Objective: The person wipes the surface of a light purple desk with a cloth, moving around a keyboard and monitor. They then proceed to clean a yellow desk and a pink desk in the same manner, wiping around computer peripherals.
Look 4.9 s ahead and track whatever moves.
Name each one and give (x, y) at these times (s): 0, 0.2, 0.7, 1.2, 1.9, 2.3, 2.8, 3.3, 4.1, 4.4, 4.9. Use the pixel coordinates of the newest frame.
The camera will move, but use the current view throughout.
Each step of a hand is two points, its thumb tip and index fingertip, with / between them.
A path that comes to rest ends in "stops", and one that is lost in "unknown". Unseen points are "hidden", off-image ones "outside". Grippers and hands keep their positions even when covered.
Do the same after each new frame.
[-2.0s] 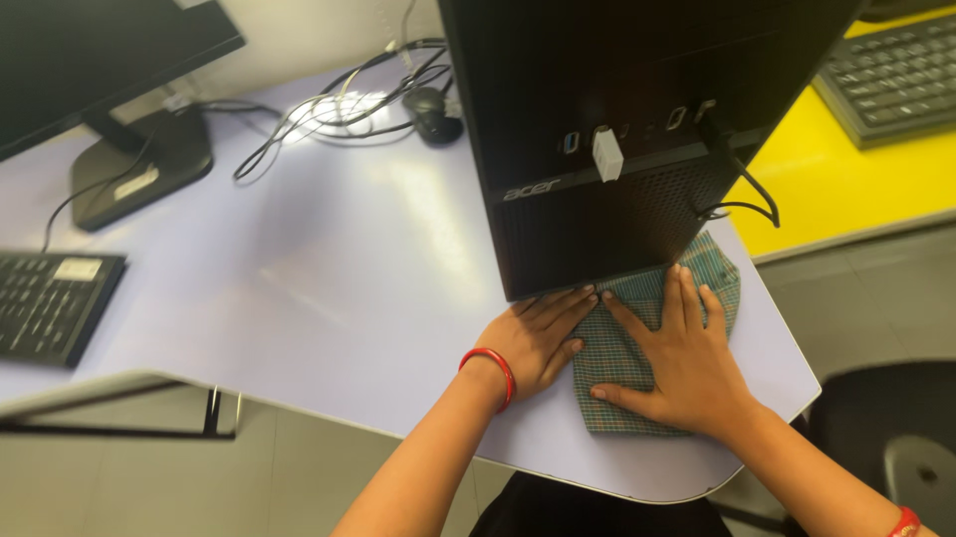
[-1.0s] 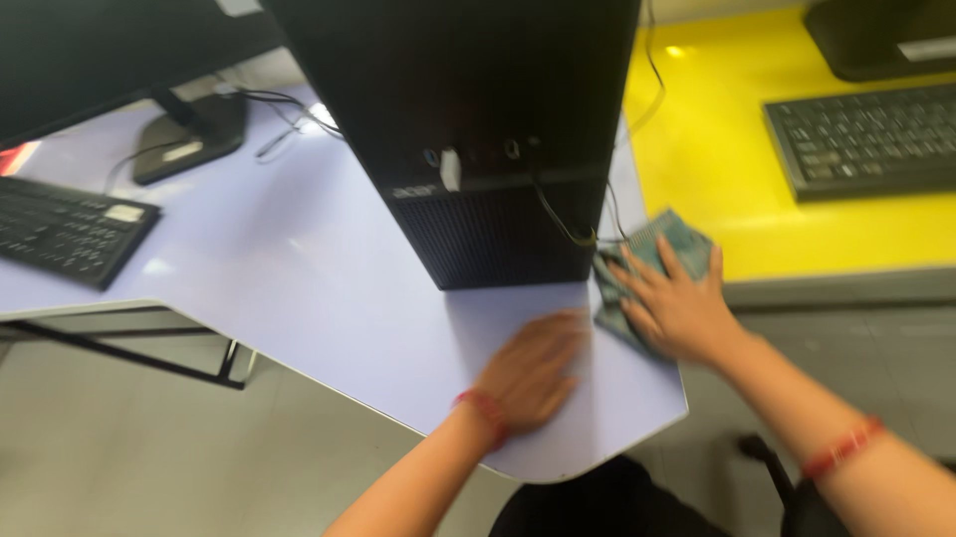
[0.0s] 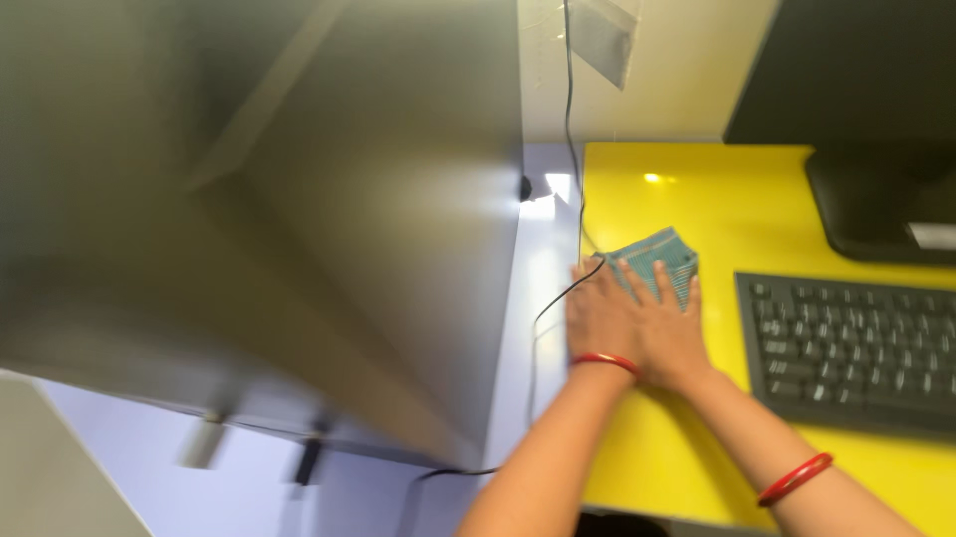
blue-green checked cloth: (650, 280) (623, 272) (607, 186) (677, 181) (618, 173) (683, 165) (675, 160) (567, 220) (664, 216) (581, 255) (624, 280)
left hand: (631, 301)/(597, 258) (579, 266)/(554, 240) (559, 277)/(536, 242) (549, 272)/(525, 239) (540, 267)/(538, 231) (559, 273)/(533, 227) (553, 264)/(509, 226) (554, 261)/(523, 224) (551, 255)/(522, 230) (528, 249)/(508, 221) (542, 252)/(528, 228)
right hand: (604, 346)/(599, 277) (601, 305)/(586, 258) (584, 211)/(575, 173) (630, 192)/(638, 156) (590, 192)/(587, 159) (629, 170)/(658, 136) (629, 162)/(649, 133) (550, 251)/(535, 215) (612, 233)/(625, 186) (545, 281)/(546, 231) (578, 306)/(578, 253)

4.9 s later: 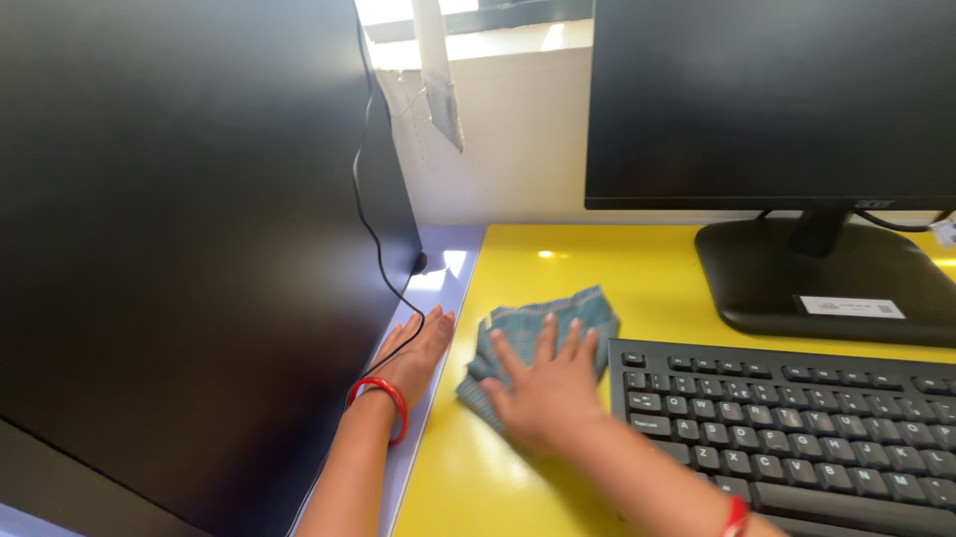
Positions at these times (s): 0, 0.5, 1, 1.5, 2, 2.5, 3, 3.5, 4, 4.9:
blue-green checked cloth: (538, 361) (452, 454) (440, 459) (539, 520) outside outside outside outside outside outside
black keyboard with white label: (814, 440) (814, 440) (814, 440) (814, 440) (814, 440) (814, 440) (814, 440) (814, 440) (814, 440) (894, 375)
left hand: (449, 327)/(450, 310) (442, 358)/(461, 331) (468, 330)/(459, 314) (496, 355)/(469, 318) (494, 361)/(471, 324) (491, 362)/(459, 326) (482, 363)/(453, 325) (481, 360)/(451, 324) (479, 360)/(453, 325) (678, 323)/(601, 303)
right hand: (484, 388)/(491, 331) (473, 527)/(422, 510) (445, 517)/(417, 464) outside outside outside/(702, 521) outside/(951, 517) outside/(873, 508) outside/(691, 520) outside

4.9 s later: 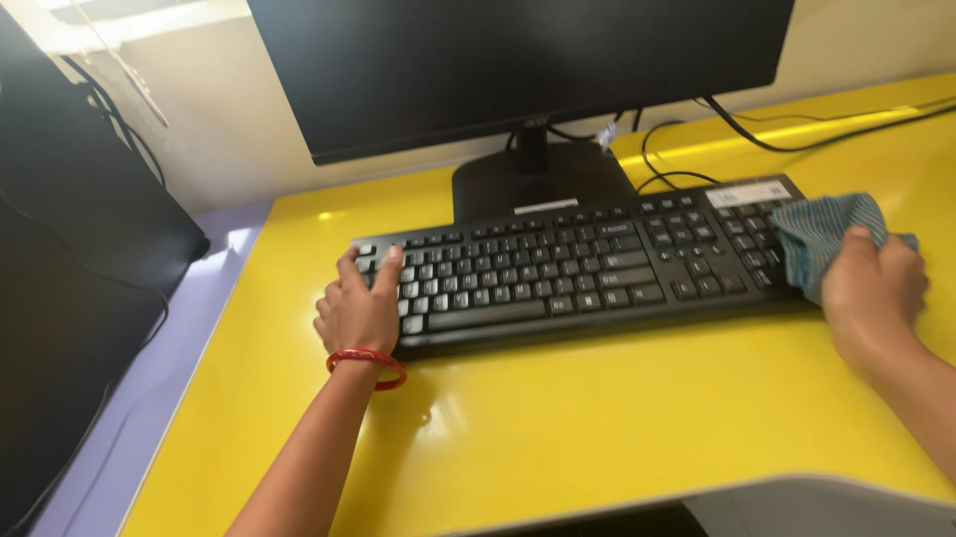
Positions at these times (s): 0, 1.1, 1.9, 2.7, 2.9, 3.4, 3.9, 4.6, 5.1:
blue-green checked cloth: (836, 242) (440, 362) (607, 299) (699, 298) (750, 290) (420, 368) (813, 280) (494, 388) (751, 324)
black keyboard with white label: (590, 265) (543, 217) stops
left hand: (396, 252)/(351, 248) (350, 337)/(311, 301) (342, 328)/(311, 296) (345, 336)/(312, 302) (346, 336)/(313, 303) (343, 336)/(312, 302) (347, 335)/(315, 301) (327, 331)/(313, 299) (328, 334)/(312, 301)
right hand: (856, 230)/(856, 257) (398, 395)/(418, 329) (546, 310)/(580, 265) (656, 307)/(675, 259) (678, 294)/(712, 254) (390, 407)/(398, 346) (732, 283)/(773, 243) (478, 443)/(461, 375) (668, 317)/(724, 262)

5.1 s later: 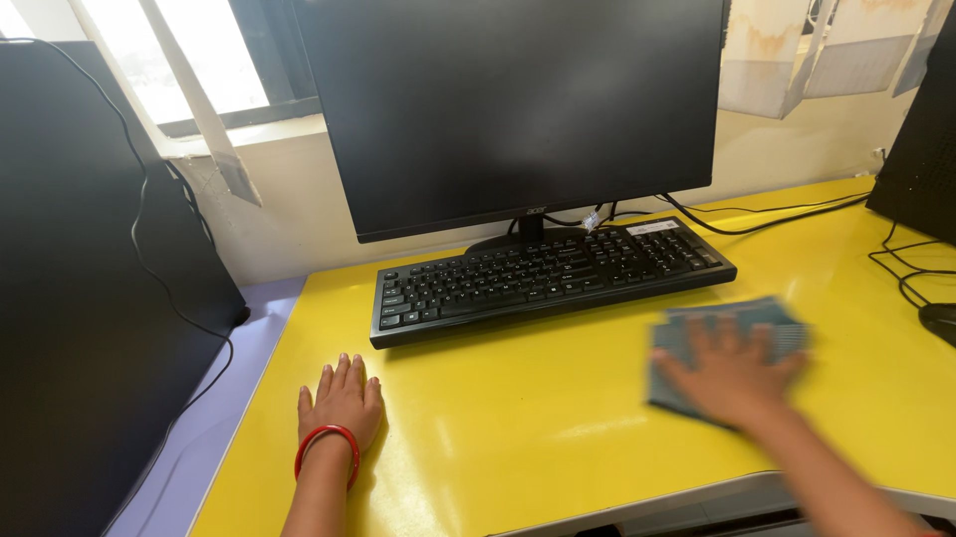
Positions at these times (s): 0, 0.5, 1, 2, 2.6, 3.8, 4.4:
blue-green checked cloth: (724, 358) (476, 415) (756, 336) (806, 359) (432, 497) (778, 337) (863, 364)
left hand: (371, 384)/(355, 357) (372, 385)/(355, 359) (368, 376)/(352, 349) (364, 374)/(348, 348) (365, 377)/(347, 350) (554, 342)/(493, 332) (557, 340)/(496, 329)
right hand: (659, 356)/(696, 313) (448, 446)/(435, 396) (711, 349)/(702, 321) (767, 368)/(762, 327) outside/(379, 469) (739, 353)/(726, 314) (829, 388)/(798, 338)

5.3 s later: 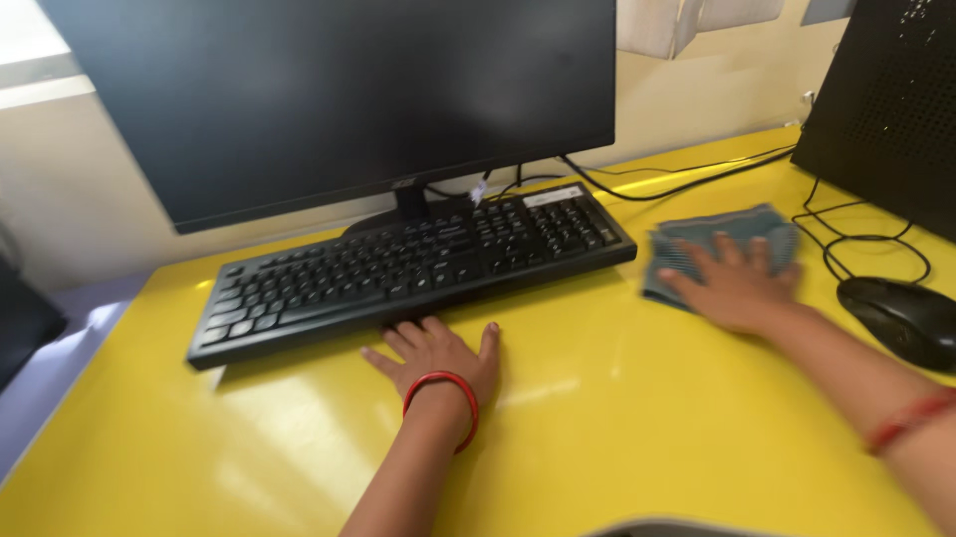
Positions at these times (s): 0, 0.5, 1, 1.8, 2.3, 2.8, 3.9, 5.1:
blue-green checked cloth: (721, 260) (769, 191) (789, 182) (761, 330) (707, 281) (665, 242) (684, 222) (948, 330)
black wired mouse: (904, 319) (904, 319) (904, 319) (904, 319) (844, 242) (798, 182) (695, 164) (752, 162)
left hand: (487, 332)/(418, 326) (492, 324)/(431, 311) (501, 334)/(443, 305) (497, 337)/(442, 328) (516, 346)/(506, 338) (673, 363)/(666, 302) (664, 362)/(650, 298) (634, 362)/(638, 317)
right hand: (663, 279)/(681, 241) (709, 197)/(737, 175) (736, 198)/(764, 175) (756, 379)/(751, 334) unknown

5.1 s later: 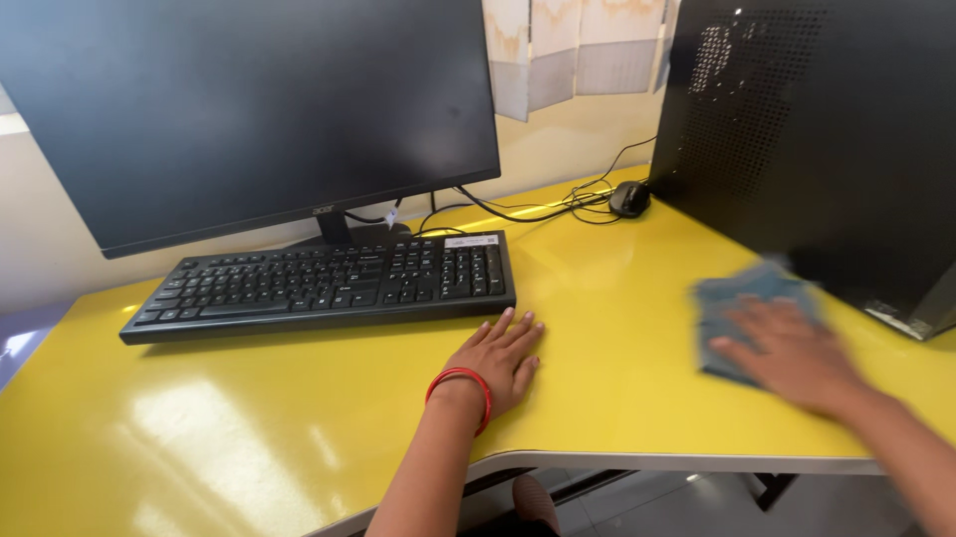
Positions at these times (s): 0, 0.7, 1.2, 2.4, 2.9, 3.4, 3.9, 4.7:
blue-green checked cloth: (757, 322) (643, 374) (729, 323) outside (943, 367) (746, 314) (700, 261) (699, 292)
left hand: (533, 361)/(538, 325) (507, 349)/(510, 316) (507, 349)/(502, 318) (710, 339)/(660, 297) (704, 344)/(654, 301) (521, 389)/(499, 334) (453, 369)/(426, 324) (447, 370)/(412, 327)
right hand: (715, 350)/(722, 310) (625, 407)/(616, 354) (695, 342)/(701, 307) outside (873, 359)/(919, 336) (687, 323)/(702, 294) (652, 268)/(668, 249) (657, 304)/(670, 275)

